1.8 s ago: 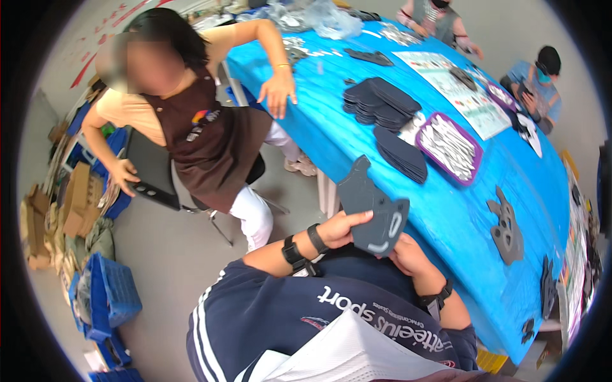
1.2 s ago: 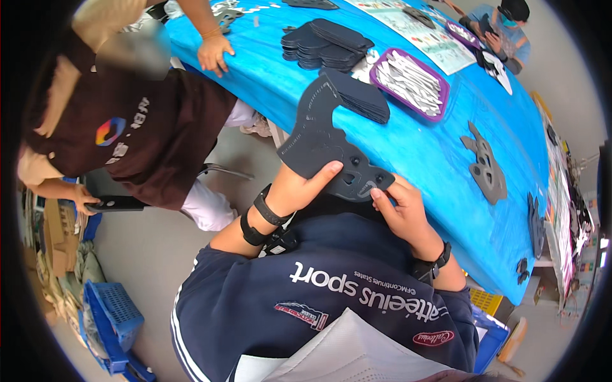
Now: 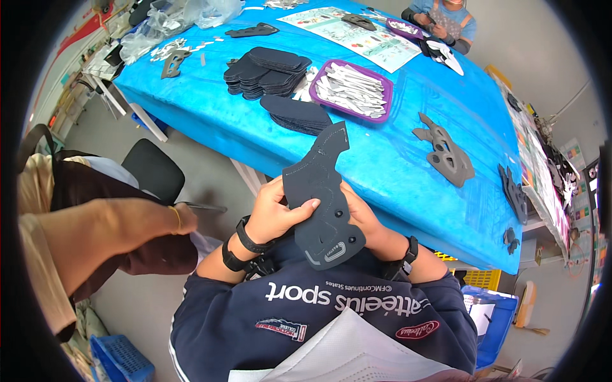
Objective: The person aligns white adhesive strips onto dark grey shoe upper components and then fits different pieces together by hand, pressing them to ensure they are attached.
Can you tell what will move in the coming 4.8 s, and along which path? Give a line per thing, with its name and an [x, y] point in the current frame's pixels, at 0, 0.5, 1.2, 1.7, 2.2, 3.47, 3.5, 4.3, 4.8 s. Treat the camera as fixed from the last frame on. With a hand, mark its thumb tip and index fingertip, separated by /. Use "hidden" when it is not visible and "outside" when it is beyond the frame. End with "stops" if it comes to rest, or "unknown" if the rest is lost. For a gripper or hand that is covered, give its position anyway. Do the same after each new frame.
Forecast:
dark grey shoe upper panel with cut-outs: [320, 198] [317, 190] [312, 189] [329, 197] [337, 185] [252, 184] [246, 184] [224, 170] [223, 170]
small dark grey cut-out scrap: hidden hidden hidden hidden hidden [436, 170] [447, 176] [514, 239] [508, 238]
left hand: [316, 205]/[316, 183] [312, 202]/[316, 188] [304, 195]/[309, 187] [322, 206]/[320, 168] [312, 224]/[298, 208] [234, 180]/[247, 184] [227, 179]/[240, 180] [199, 165]/[212, 158] [198, 166]/[210, 158]
right hand: [322, 212]/[312, 189] [329, 204]/[322, 186] [322, 208]/[325, 186] [333, 198]/[348, 177] [340, 197]/[355, 185] [441, 176]/[450, 165] [449, 176]/[457, 167] [514, 243]/[516, 239] [510, 245]/[512, 239]

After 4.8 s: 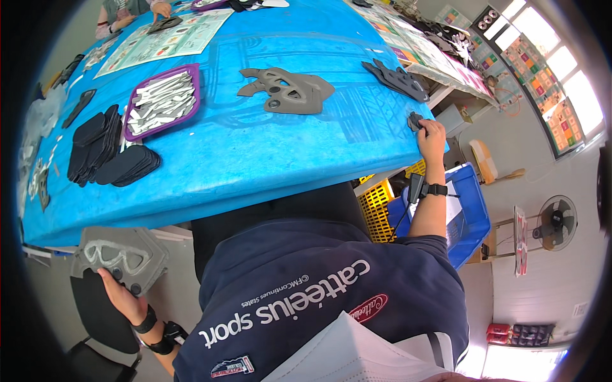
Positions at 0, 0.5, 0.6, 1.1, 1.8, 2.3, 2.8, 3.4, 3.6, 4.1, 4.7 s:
dark grey shoe upper panel with cut-outs: [118, 257] [116, 259] [118, 256] [126, 235] [135, 197] [146, 260] [146, 273] [169, 189] [175, 195] [218, 217] [200, 214]
left hand: [100, 272]/[105, 255] [100, 271]/[105, 254] [101, 270]/[107, 253] [106, 255]/[115, 231] [153, 240]/[131, 220] [164, 237]/[159, 216] [169, 260]/[170, 252] [177, 239]/[175, 248] [190, 247]/[193, 265] [211, 274]/[209, 297] [189, 268]/[204, 296]
right hand: [423, 128]/[422, 122] [442, 131]/[456, 125] [444, 128]/[460, 123] [210, 263]/[164, 252] [167, 201]/[163, 182] [170, 226]/[156, 206] [174, 242]/[158, 228] [178, 246]/[186, 223] [183, 251]/[191, 238] [223, 266]/[227, 263] [210, 253]/[214, 266]

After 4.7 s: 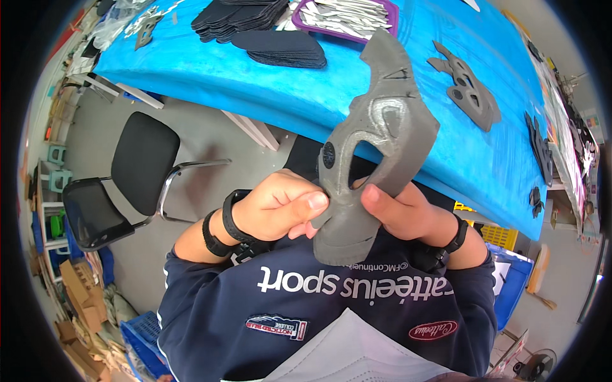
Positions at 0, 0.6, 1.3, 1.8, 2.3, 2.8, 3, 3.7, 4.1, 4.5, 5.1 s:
dark grey shoe upper panel with cut-outs: [373, 148] [371, 51] hidden hidden outside [446, 43] [390, 17] hidden [49, 185] [48, 171] [81, 132]
left hand: [323, 196]/[306, 231] [275, 172]/[265, 196] [175, 303]/[159, 283] [224, 245]/[157, 242] [216, 220]/[155, 248] [281, 235]/[228, 201] [319, 132]/[292, 127] [80, 108]/[85, 98] [60, 195]/[63, 192] [60, 185]/[65, 186] [90, 159]/[95, 161]
right hand: [358, 195]/[341, 208] [323, 198]/[310, 180] [249, 381]/[248, 338] [286, 307]/[253, 256] [313, 295]/[300, 249] [334, 227]/[324, 205] [347, 144]/[343, 129] [88, 99]/[105, 84] [211, 107]/[209, 85] [247, 105]/[242, 86] [183, 219]/[152, 209]

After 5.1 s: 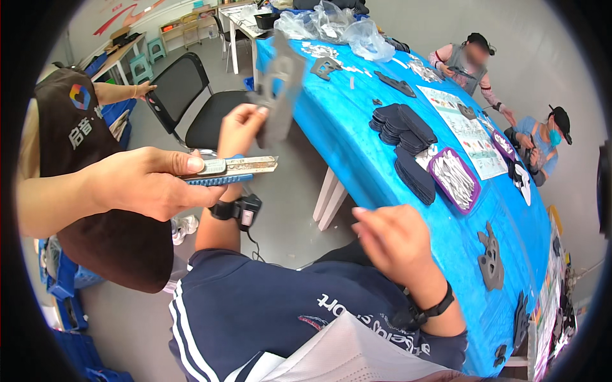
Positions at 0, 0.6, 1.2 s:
dark grey shoe upper panel with cut-outs: [278, 88] [376, 150] [464, 232]
blue utility knife: [225, 171] [220, 171] [523, 291]
left hand: [264, 110]/[263, 115] [351, 161]/[350, 162] [442, 230]/[437, 227]
right hand: [365, 225]/[363, 206] [269, 192]/[275, 162] [529, 276]/[524, 263]

